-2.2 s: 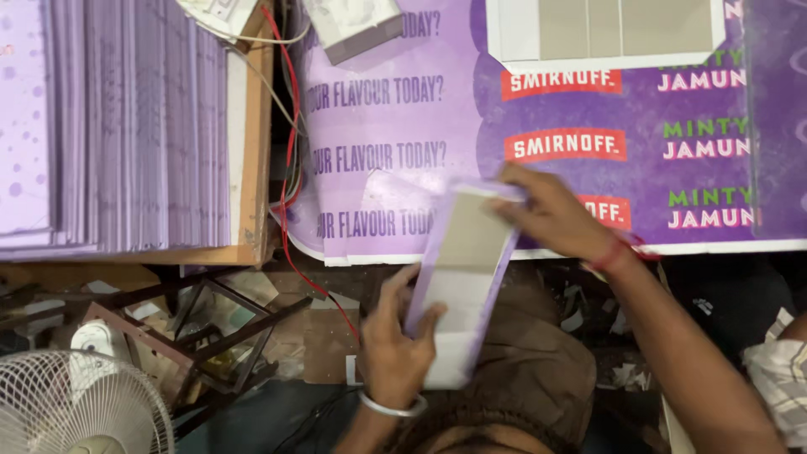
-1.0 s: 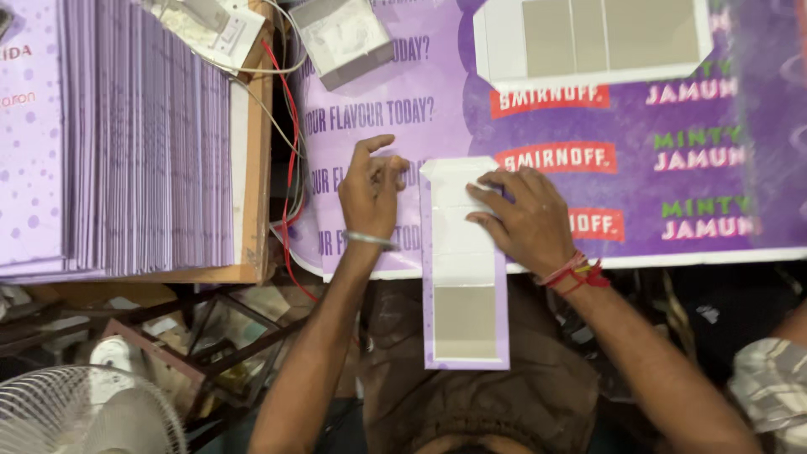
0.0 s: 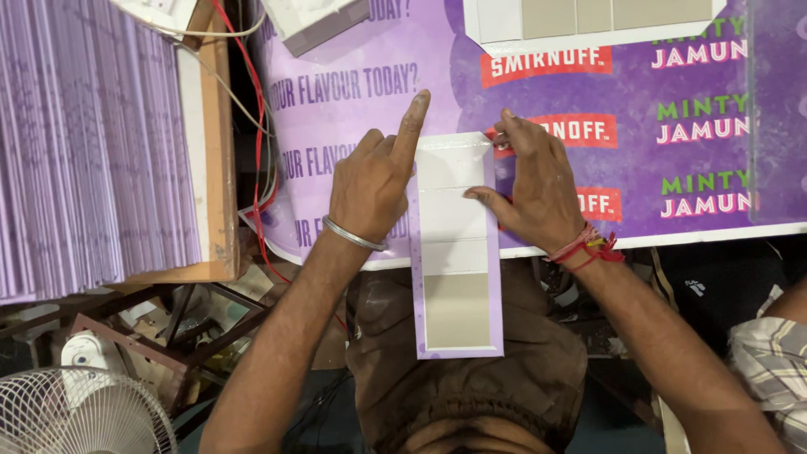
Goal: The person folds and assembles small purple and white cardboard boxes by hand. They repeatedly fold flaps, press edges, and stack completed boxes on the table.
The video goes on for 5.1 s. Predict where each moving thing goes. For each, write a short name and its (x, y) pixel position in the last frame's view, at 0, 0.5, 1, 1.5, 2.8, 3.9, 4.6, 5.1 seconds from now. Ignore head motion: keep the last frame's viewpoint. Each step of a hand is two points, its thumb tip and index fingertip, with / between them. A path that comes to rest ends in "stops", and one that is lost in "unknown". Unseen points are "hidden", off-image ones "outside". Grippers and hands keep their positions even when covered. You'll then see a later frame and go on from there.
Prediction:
purple and white cardboard box blank with one grey panel: (455, 245) (459, 238) (457, 245) (455, 262) (463, 255) (468, 259) (473, 279) outside
left hand: (403, 163)/(419, 91) (401, 159)/(425, 89) (397, 165)/(431, 102) (429, 192)/(385, 145) (404, 179)/(419, 128) (432, 207)/(428, 168) (458, 306)/(414, 261) (398, 205)/(388, 176)
right hand: (466, 199)/(503, 114) (467, 193)/(484, 104) (468, 198)/(472, 93) (466, 209)/(525, 112) (470, 204)/(488, 125) (480, 201)/(477, 165) (488, 201)/(490, 177) outside

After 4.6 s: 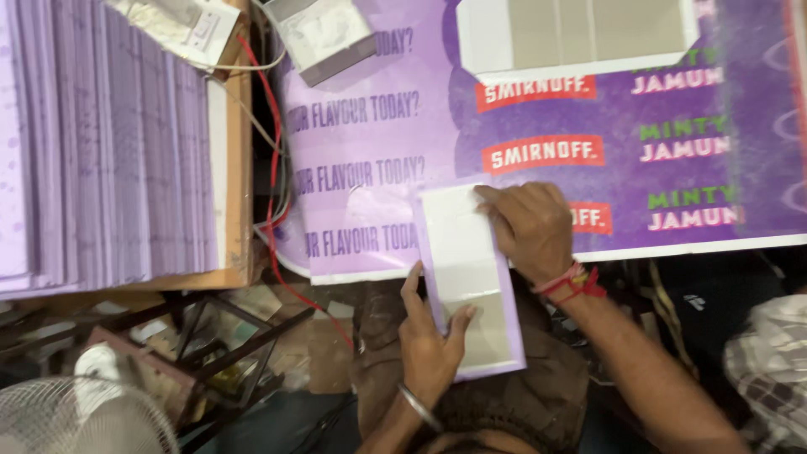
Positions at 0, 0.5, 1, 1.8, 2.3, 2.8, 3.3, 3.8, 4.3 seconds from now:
purple and white cardboard box blank with one grey panel: (470, 280) outside hidden hidden hidden hidden hidden hidden hidden
purple and white cardboard box blank with three grey panels: (576, 33) (576, 33) (563, 24) (464, 267) (467, 199) (466, 223) (473, 226) (449, 263) (471, 234)
left hand: (457, 305)/(416, 265) (401, 211)/(393, 187) (409, 211)/(401, 198) (425, 267)/(427, 203) (412, 175)/(417, 152) (462, 223)/(384, 176) (429, 306)/(410, 286) (457, 297)/(431, 276) (448, 230)/(446, 193)
right hand: (482, 208)/(483, 186) (625, 2)/(639, 15) outside (443, 349)/(430, 290) (495, 172)/(484, 156) (492, 208)/(495, 179) (487, 213)/(483, 160) (482, 281)/(482, 233) (514, 232)/(538, 146)

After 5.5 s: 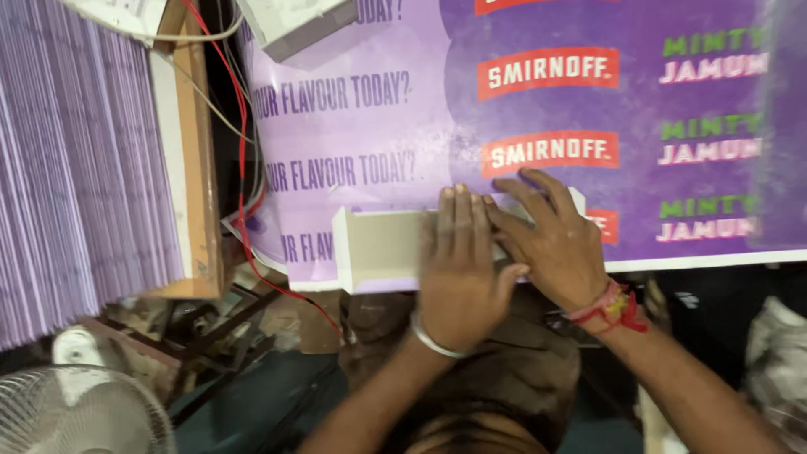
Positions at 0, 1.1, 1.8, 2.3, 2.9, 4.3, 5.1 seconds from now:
purple and white cardboard box blank with three grey panels: (459, 245) (462, 254) (463, 251) (465, 246) (479, 292) (495, 277) (437, 282)
left hand: (519, 263)/(463, 195) (406, 197)/(381, 120) (410, 189)/(378, 104) (405, 191)/(404, 109) (442, 220)/(400, 175) (466, 343)/(451, 281) (419, 227)/(434, 205)
right hand: (497, 239)/(488, 206) (485, 186)/(492, 139) (486, 180)/(489, 129) (486, 181)/(490, 130) (497, 218)/(495, 180) (493, 195)/(511, 148) (485, 356)/(468, 341)

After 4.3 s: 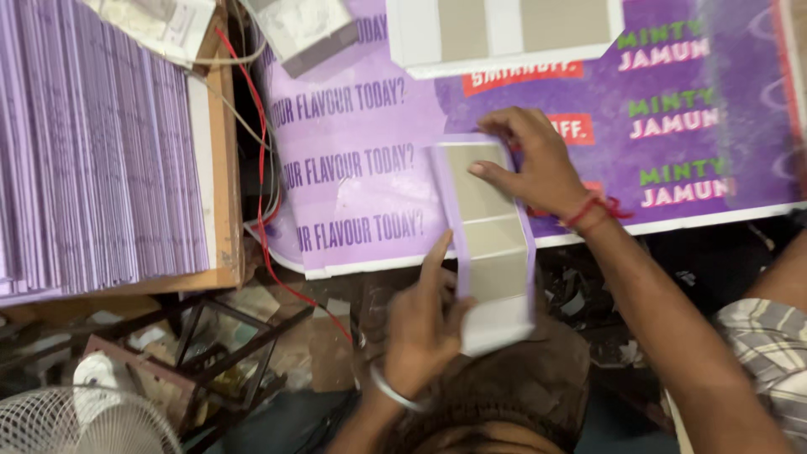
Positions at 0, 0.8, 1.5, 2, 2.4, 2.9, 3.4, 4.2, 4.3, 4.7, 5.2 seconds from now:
purple and white cardboard box blank with three grey panels: (487, 240) (437, 256) (421, 242) (425, 229) (428, 240) (430, 259) (440, 277) (459, 295) (472, 293) (658, 136) hidden
left hand: (466, 302)/(446, 238) (417, 207)/(428, 184) (376, 153)/(360, 122) (406, 189)/(362, 108) (406, 195)/(393, 112) (408, 183)/(375, 144) (408, 213)/(399, 197) (457, 304)/(423, 273) (475, 302)/(453, 269) (412, 224)/(410, 198) (356, 188)/(352, 179)
right hand: (478, 173)/(489, 133) (483, 306)/(468, 301) (455, 202)/(451, 180) (452, 196)/(471, 114) (456, 205)/(448, 124) (453, 210)/(455, 144) (450, 207)/(446, 186) (462, 223)/(453, 196) (482, 239)/(508, 195) (644, 207)/(645, 184) outside

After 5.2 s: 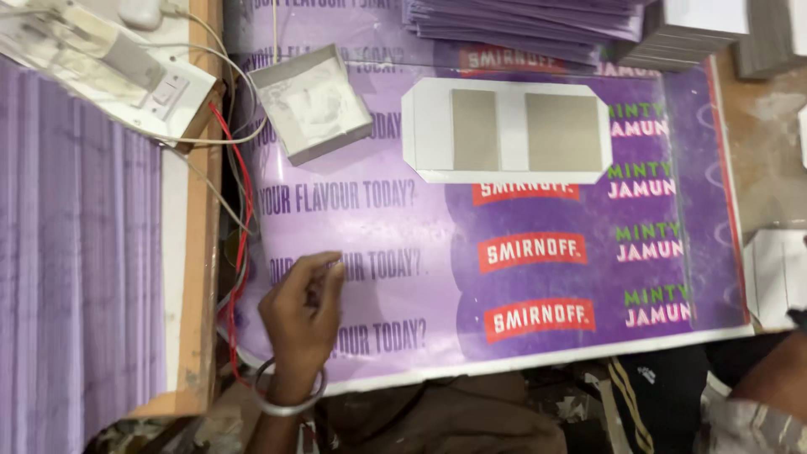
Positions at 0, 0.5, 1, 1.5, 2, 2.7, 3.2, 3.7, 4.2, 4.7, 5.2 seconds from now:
purple and white cardboard box blank with two grey panels: (507, 130) (507, 130) (498, 253) (490, 352) (476, 333) (467, 294) (463, 303) (470, 330) (456, 336) (492, 347) (478, 310)
left hand: (334, 269)/(329, 257) (306, 255)/(305, 250) (297, 239)/(302, 234) (455, 359)/(434, 317) (412, 333)/(404, 269) (401, 292)/(397, 270) (484, 334)/(423, 271) (479, 432)/(472, 413) (484, 429)/(425, 386) (440, 348)/(438, 317) (436, 305)/(425, 277)
right hand: (764, 227)/(785, 217) (583, 105)/(624, 70) (452, 361)/(479, 270) (481, 401)/(467, 379) (460, 412)/(453, 349) (482, 294)/(483, 255) (478, 287)/(474, 267) (472, 315)/(469, 271) (496, 346)/(490, 324) (546, 353)/(543, 272) (494, 311)/(495, 271)

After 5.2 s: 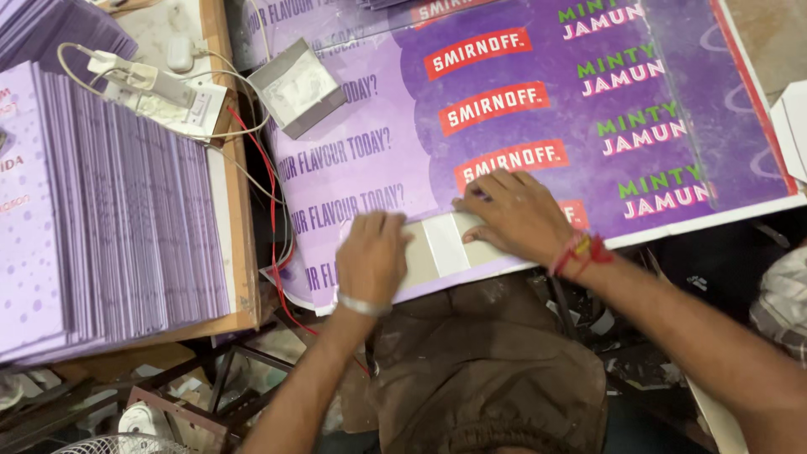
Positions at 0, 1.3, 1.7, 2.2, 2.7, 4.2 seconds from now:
purple and white cardboard box blank with two grey panels: (451, 243) (476, 260) (453, 251) (456, 226) (449, 241) (437, 272)
left hand: (414, 243)/(402, 220) (420, 270)/(368, 236) (513, 346)/(465, 264) (461, 286)/(429, 239) (399, 215)/(373, 172) (416, 225)/(361, 187)
right hand: (467, 243)/(461, 207) (498, 254)/(492, 218) (465, 239)/(443, 205) (470, 226)/(468, 190) (456, 177)/(461, 160) (448, 202)/(454, 180)

